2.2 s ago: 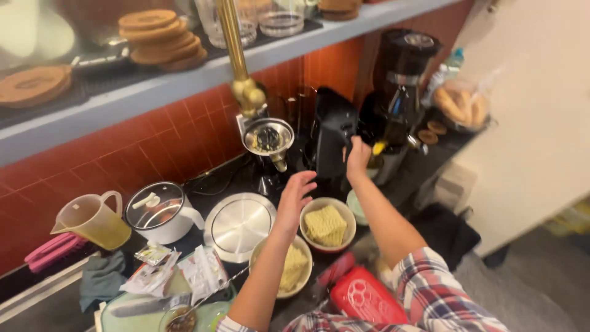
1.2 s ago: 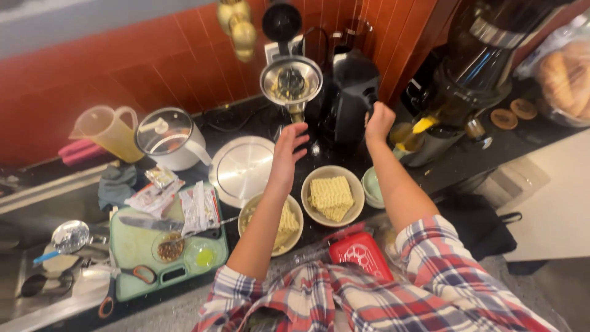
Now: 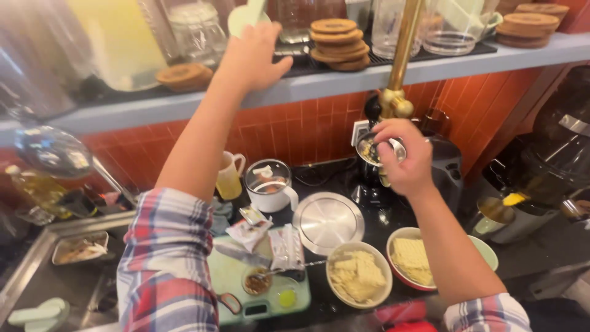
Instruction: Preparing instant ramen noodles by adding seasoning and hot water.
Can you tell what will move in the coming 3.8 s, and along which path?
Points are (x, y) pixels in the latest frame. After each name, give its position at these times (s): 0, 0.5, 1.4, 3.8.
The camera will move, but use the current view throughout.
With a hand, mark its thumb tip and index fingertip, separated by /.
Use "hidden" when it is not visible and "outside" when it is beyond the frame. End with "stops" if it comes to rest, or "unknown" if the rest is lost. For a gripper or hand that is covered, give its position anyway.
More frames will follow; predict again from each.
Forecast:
black digital timer: (293, 65) (257, 47) (296, 287) hidden
left hand: (288, 60)/(275, 29) (278, 39)/(264, 27) (285, 303)/(282, 263) unknown
right hand: (383, 145)/(382, 139) (383, 174)/(378, 166) (312, 306)/(310, 265) (306, 230)/(313, 230)

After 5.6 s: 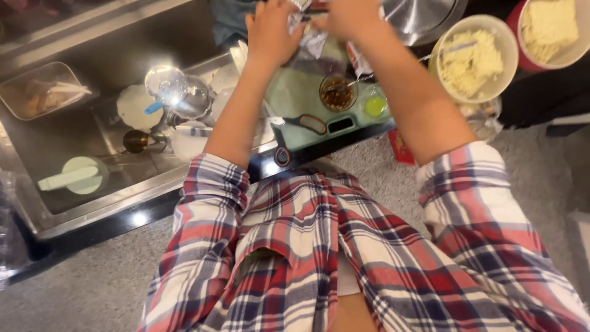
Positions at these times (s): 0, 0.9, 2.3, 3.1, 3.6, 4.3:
small dark and orange sauce sachet: hidden (256, 64) (173, 168) (222, 153) (202, 147) (111, 138)
black and orange scissors: (284, 125) (284, 125) (284, 125) (286, 142) (299, 129) (212, 135)
left hand: (300, 24)/(291, 8) (236, 76)/(244, 72) (173, 170)/(162, 156) (213, 147)/(220, 144) (188, 143)/(196, 143) (106, 140)/(109, 130)
right hand: (314, 25)/(320, 8) (284, 58)/(277, 46) (189, 157)/(184, 161) (286, 163)/(293, 136) (302, 158)/(308, 122) (200, 166)/(197, 139)

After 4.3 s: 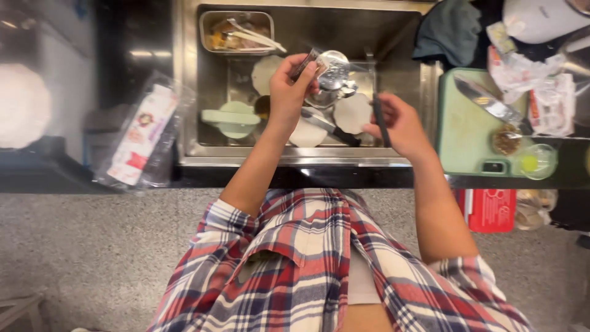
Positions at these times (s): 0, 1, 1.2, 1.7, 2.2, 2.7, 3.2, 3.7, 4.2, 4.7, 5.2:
small dark and orange sauce sachet: (312, 65) (290, 37) (288, 37) (287, 40) (285, 38) (286, 41) (288, 44) (286, 44) (278, 51) (386, 103) (473, 131)
black and orange scissors: (378, 106) (311, 61) (310, 61) (310, 59) (310, 58) (309, 56) (307, 52) (305, 51) (356, 85) (467, 142) (420, 159)
left hand: (311, 64)/(313, 58) (283, 33)/(285, 31) (277, 32)/(282, 33) (278, 32)/(283, 34) (278, 32)/(281, 33) (277, 33)/(280, 34) (279, 34)/(281, 35) (282, 37)/(283, 40) (266, 41)/(275, 41) (376, 90)/(388, 94) (469, 122)/(473, 122)
right hand: (365, 127)/(371, 103) (307, 86)/(313, 69) (305, 86)/(310, 69) (305, 86)/(311, 67) (305, 83)/(313, 68) (303, 79)/(309, 68) (300, 74)/(307, 64) (298, 72)/(305, 63) (356, 105)/(362, 80) (460, 161)/(479, 143) (423, 163)/(434, 147)

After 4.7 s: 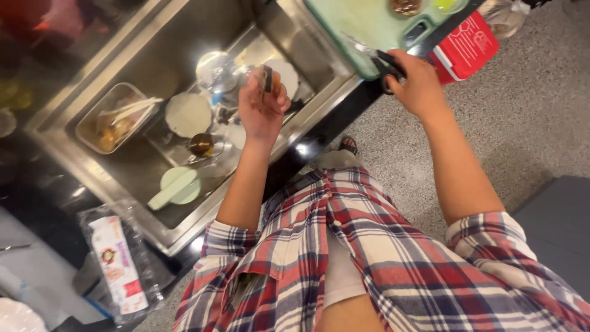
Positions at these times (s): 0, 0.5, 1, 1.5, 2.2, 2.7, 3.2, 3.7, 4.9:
small dark and orange sauce sachet: (270, 83) (375, 45) (389, 38) (397, 35) (403, 36) (403, 35) (401, 36) (401, 35) (405, 30)
black and orange scissors: (379, 58) (368, 95) (360, 79) stops
left hand: (250, 79)/(265, 74) (364, 40)/(369, 36) (386, 43)/(393, 30) (394, 41)/(401, 13) (397, 42)/(396, 36) (398, 43)/(395, 37) (395, 45)/(393, 39) (396, 44)/(393, 37) (398, 36)/(393, 33)
right hand: (387, 79)/(391, 51) (357, 103)/(357, 82) (422, 56)/(419, 50) (398, 40)/(400, 30) (406, 38)/(408, 31) (409, 37)/(409, 30) (407, 38)/(406, 30) stops

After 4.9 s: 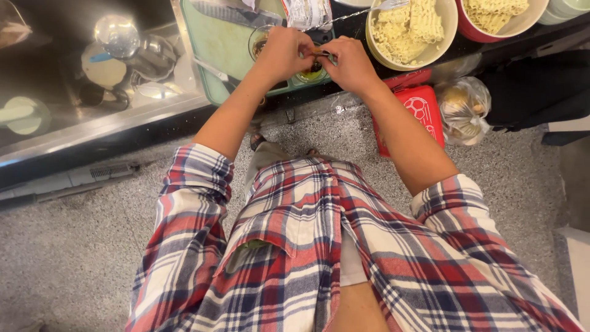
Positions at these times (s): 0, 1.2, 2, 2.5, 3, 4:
small dark and orange sauce sachet: (320, 54) (321, 53) (323, 49) (344, 49) hidden hidden
white and red noodle wrapper: (309, 13) (309, 13) (309, 13) (309, 13) (309, 13) (333, 8)
left hand: (313, 58)/(309, 53) (309, 57)/(306, 53) (312, 54)/(314, 38) (311, 11)/(310, 2) outside (309, 20)/outside
right hand: (319, 61)/(319, 51) (321, 60)/(323, 51) (325, 58)/(326, 44) (353, 54)/(356, 47) outside (340, 21)/outside

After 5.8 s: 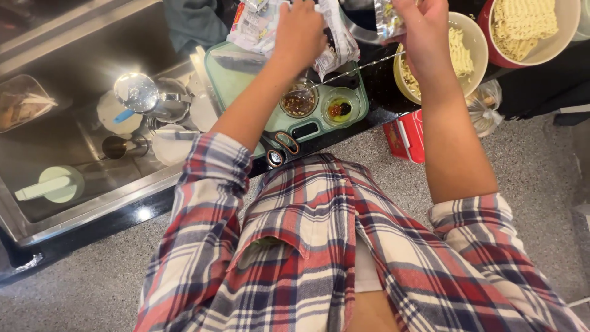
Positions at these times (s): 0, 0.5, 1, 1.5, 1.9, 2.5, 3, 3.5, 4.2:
silver foil seasoning sachet: (389, 18) (353, 29) (350, 46) (308, 80) (284, 80) (192, 86) (190, 118) (273, 65) (225, 113)
silver foil seasoning sachet: (255, 5) (276, 35) (308, 80) (361, 157) (189, 310) outside outside hidden outside
right hand: outside (360, 28)/(373, 26) (368, 33)/(364, 36) (322, 69)/(328, 66) (301, 72)/(310, 69) (211, 98)/(213, 93) (197, 100)/(202, 111) (229, 49)/(224, 65) (220, 98)/(230, 104)

